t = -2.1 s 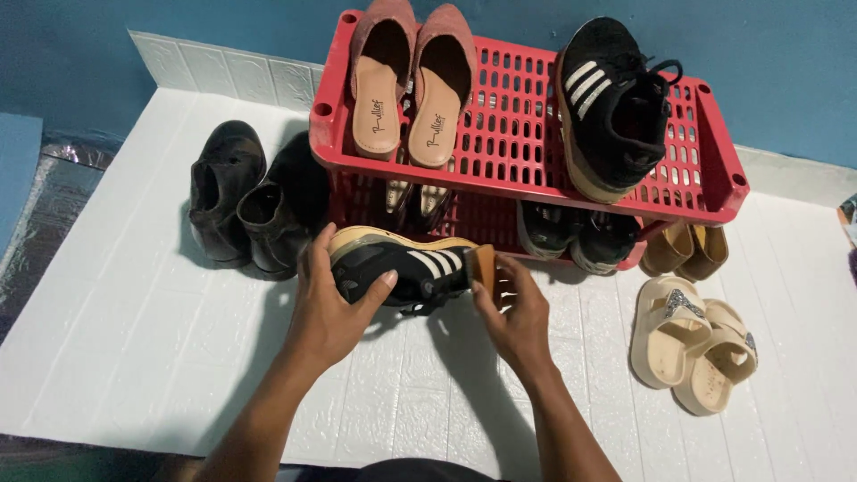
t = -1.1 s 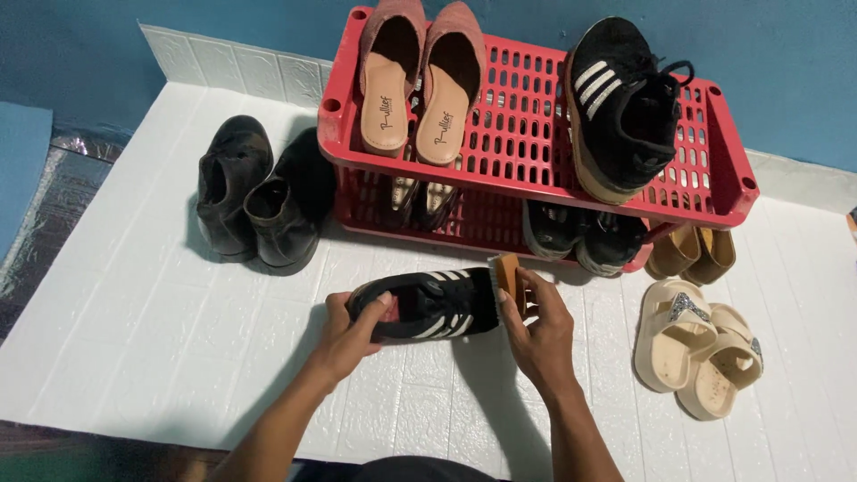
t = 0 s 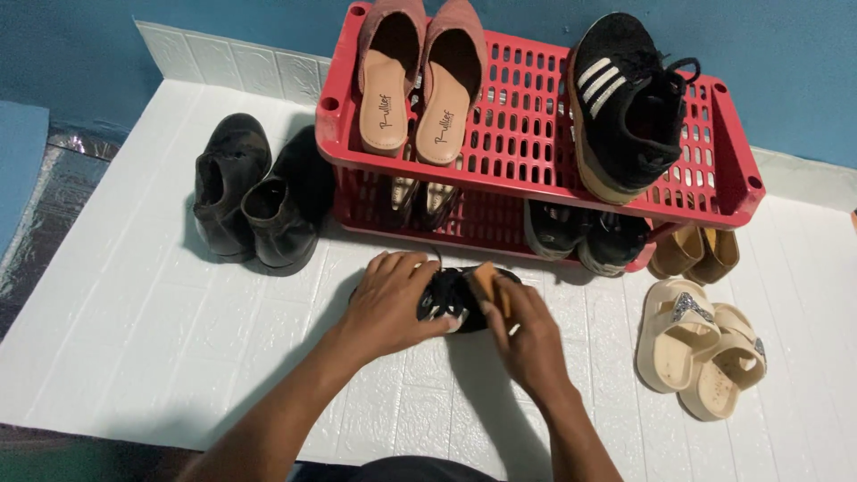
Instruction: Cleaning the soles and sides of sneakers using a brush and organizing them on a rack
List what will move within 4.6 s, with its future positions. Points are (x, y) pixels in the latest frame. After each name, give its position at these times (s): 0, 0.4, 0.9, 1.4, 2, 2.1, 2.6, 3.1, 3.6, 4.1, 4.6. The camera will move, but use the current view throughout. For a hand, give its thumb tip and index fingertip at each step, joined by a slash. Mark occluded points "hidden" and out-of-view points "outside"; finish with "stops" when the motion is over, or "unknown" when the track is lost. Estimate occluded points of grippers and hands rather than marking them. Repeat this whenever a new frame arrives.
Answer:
wooden shoe brush: (490, 291) (531, 283) (483, 294) (536, 280) (535, 282) (539, 286) (561, 285) (515, 272) (478, 277) (563, 282) (504, 272)
left hand: (448, 321)/(430, 263) (420, 339)/(436, 266) (425, 332)/(434, 273) (423, 332)/(434, 277) (420, 338)/(431, 260) (412, 341)/(421, 255) (408, 327)/(414, 270) (407, 325)/(425, 297) (407, 332)/(424, 296) (403, 328)/(425, 282) (408, 330)/(427, 276)
right hand: (486, 307)/(497, 278) (520, 298)/(534, 273) (479, 314)/(489, 285) (528, 294)/(544, 270) (529, 294)/(545, 273) (532, 293)/(548, 274) (557, 293)/(573, 275) (510, 281)/(526, 259) (477, 296)/(487, 269) (556, 294)/(574, 272) (498, 287)/(514, 262)

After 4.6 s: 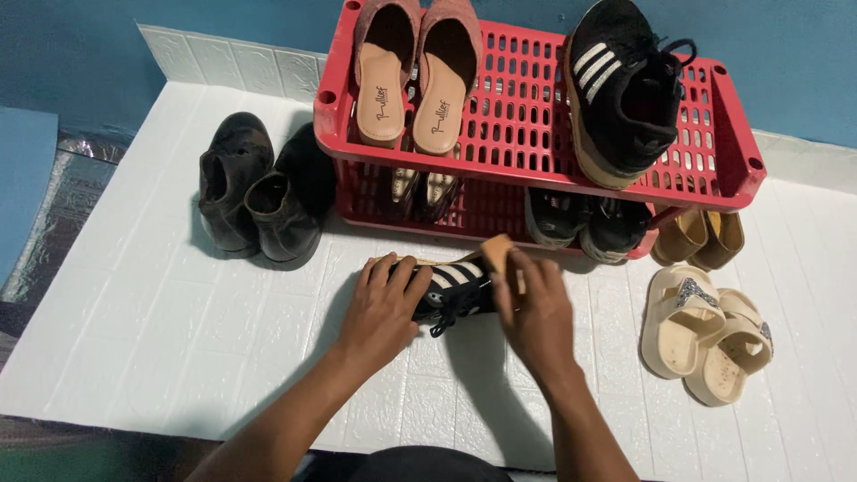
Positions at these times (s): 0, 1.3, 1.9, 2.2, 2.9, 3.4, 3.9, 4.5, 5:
black sneaker with white stripes: (449, 288) (454, 284) (454, 283) (456, 282) (454, 286) (453, 293) (443, 304) (433, 270) (459, 270)
wooden shoe brush: (503, 262) (540, 280) (536, 285) (554, 271) (519, 258) (538, 256) (542, 269) (508, 272) (505, 261)
left hand: (410, 322)/(427, 268) (414, 321)/(426, 262) (414, 316)/(425, 260) (415, 315)/(426, 258) (411, 325)/(428, 270) (424, 338)/(408, 270) (397, 331)/(373, 277) (417, 302)/(405, 205) (479, 309)/(471, 200)
right hand: (498, 278)/(513, 253) (524, 290)/(554, 267) (527, 302)/(550, 272) (542, 281)/(567, 259) (511, 272)/(530, 244) (535, 266)/(552, 241) (534, 282)/(550, 257) (509, 284)/(518, 256) (503, 291)/(521, 254)

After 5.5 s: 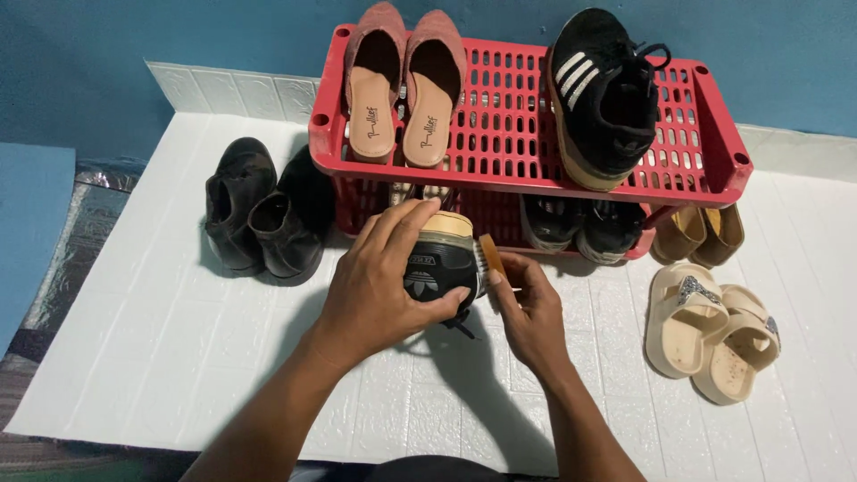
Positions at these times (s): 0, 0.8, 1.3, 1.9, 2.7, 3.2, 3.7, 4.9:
black sneaker with white stripes: (438, 265) (431, 263) (433, 253) (457, 258) (474, 273) (474, 291) (482, 263) (459, 259)
wooden shoe brush: (490, 265) (485, 266) (481, 274) (507, 287) (542, 233) (497, 263) (504, 306) (514, 261)
left hand: (460, 297)/(432, 202) (446, 289)/(420, 196) (450, 279)/(421, 190) (476, 289)/(446, 199) (490, 303)/(461, 212) (509, 314)/(455, 208) (512, 315)/(464, 209) (474, 294)/(443, 193)
right hand: (494, 274)/(493, 255) (487, 277)/(489, 251) (480, 303)/(496, 265) (507, 303)/(520, 276) (538, 254)/(555, 221) (500, 300)/(505, 263) (515, 328)/(515, 289) (524, 260)/(514, 247)

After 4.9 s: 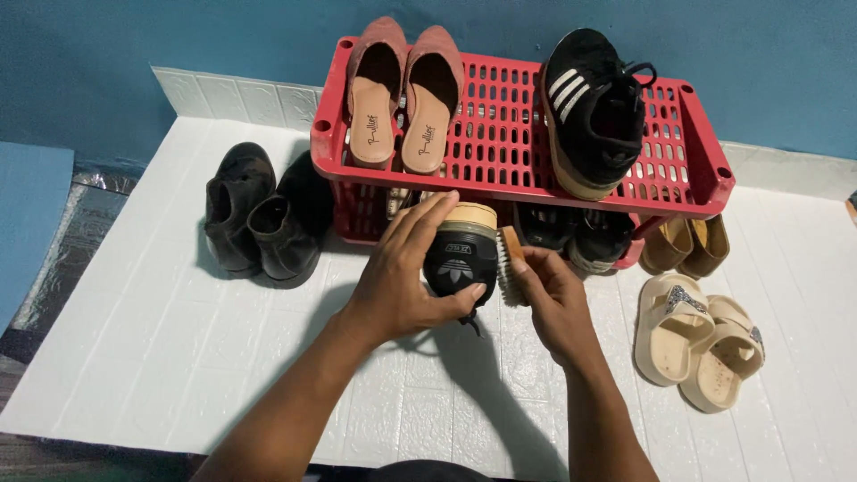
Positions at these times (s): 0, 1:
black sneaker with white stripes: (462, 257) (438, 255)
wooden shoe brush: (513, 264) (493, 270)
left hand: (476, 291)/(449, 194) (437, 280)/(422, 190)
right hand: (523, 262)/(513, 251) (498, 271)/(491, 254)

